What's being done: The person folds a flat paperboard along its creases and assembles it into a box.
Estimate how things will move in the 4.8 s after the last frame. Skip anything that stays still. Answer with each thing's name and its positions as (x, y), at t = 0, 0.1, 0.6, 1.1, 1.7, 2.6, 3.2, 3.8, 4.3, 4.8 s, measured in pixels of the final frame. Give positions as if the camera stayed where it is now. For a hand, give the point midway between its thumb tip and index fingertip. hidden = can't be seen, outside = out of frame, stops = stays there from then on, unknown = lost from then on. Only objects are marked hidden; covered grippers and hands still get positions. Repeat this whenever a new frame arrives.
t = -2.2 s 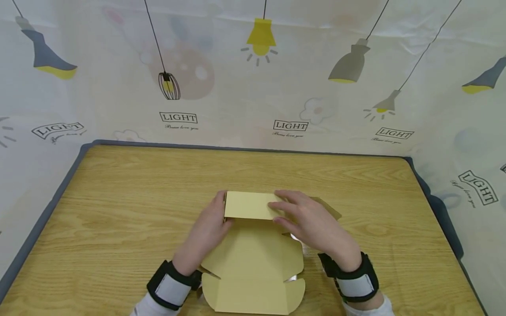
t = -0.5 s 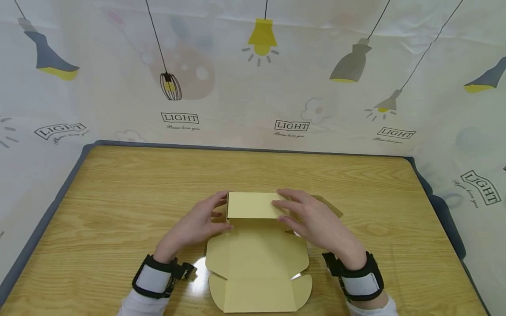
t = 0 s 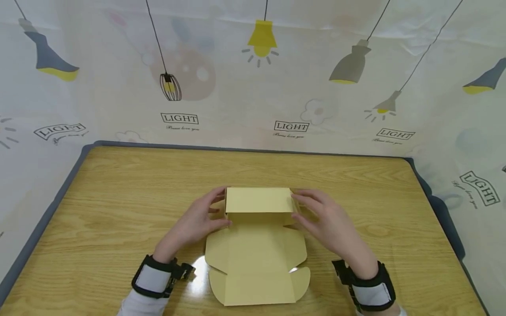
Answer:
right hand: (291, 204) (292, 205) (292, 204) (291, 205) (290, 205) (286, 210) (287, 208) (291, 203) (307, 194) (307, 196)

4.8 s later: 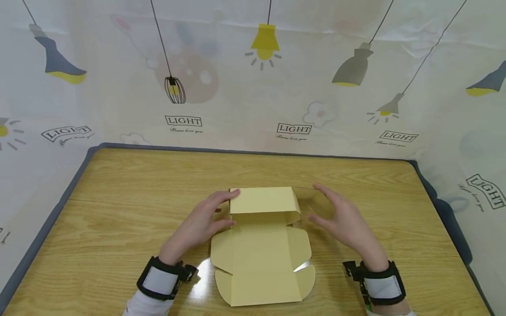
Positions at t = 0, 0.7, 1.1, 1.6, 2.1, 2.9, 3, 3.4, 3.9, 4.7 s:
right hand: (309, 198) (307, 207) (308, 209) (307, 205) (301, 206) (288, 216) (287, 218) (290, 221) (291, 218) (313, 202)

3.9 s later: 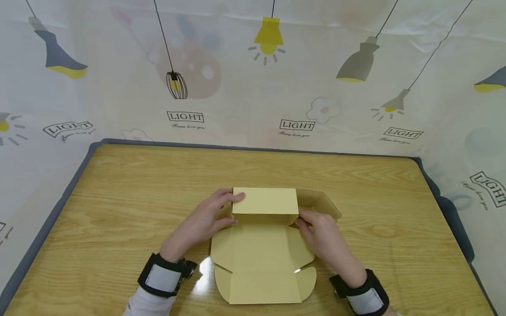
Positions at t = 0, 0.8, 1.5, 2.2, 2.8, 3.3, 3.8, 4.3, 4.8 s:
right hand: (293, 215) (316, 200) (311, 214) (312, 228) (307, 233) (306, 230) (303, 226) (297, 214) (292, 208)

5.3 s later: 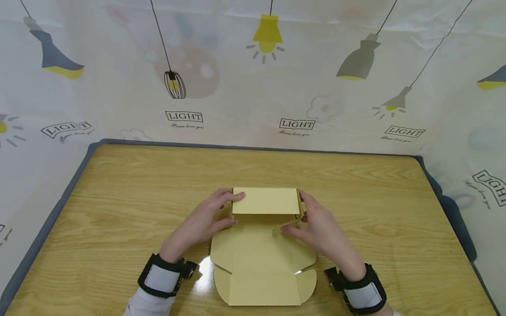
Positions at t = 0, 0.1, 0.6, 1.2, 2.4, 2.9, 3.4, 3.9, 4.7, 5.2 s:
left hand: (242, 207) (242, 206) (242, 206) (244, 208) (247, 210) (247, 210) (247, 210) (241, 207) (232, 201) (231, 212)
right hand: (287, 207) (286, 207) (288, 203) (293, 202) (293, 208) (294, 212) (295, 211) (298, 210) (301, 231) (294, 200)

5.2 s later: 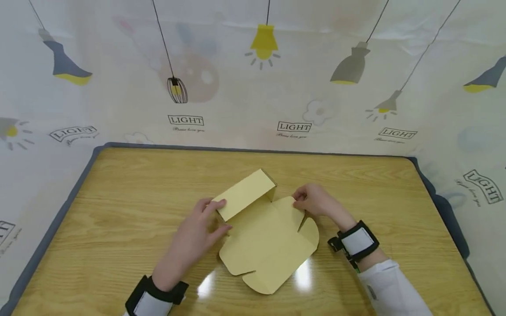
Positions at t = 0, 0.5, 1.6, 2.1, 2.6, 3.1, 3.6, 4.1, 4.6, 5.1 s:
yellow paperboard box: (263, 228) (264, 226) (262, 220) (264, 217) (263, 217) (266, 212) stops
left hand: (231, 212) (231, 211) (232, 197) (236, 206) (227, 186) (229, 193) (240, 211) (225, 196) (227, 193) (229, 190)
right hand: (292, 200) (287, 183) (301, 215) (297, 196) (311, 224) (312, 209) (305, 183) (308, 188) (304, 205) (302, 199)

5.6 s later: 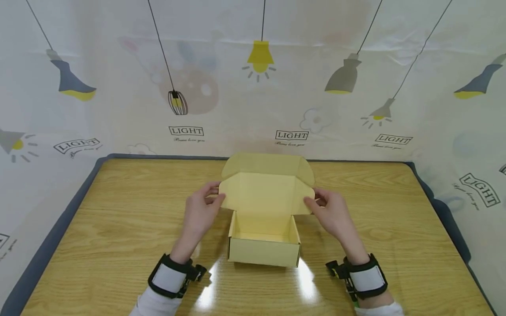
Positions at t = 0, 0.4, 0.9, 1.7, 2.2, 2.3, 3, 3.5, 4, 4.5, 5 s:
yellow paperboard box: (265, 215) (263, 205) (260, 202) (260, 203) (258, 204) (258, 205) stops
left hand: (226, 188) (224, 185) (222, 189) (226, 188) (229, 188) (229, 188) (232, 194) (233, 197) (234, 198) (236, 194) (240, 193)
right hand: (304, 193) (303, 188) (299, 191) (299, 193) (293, 192) (293, 193) (291, 191) (288, 195) (290, 199) (291, 196) (290, 192)

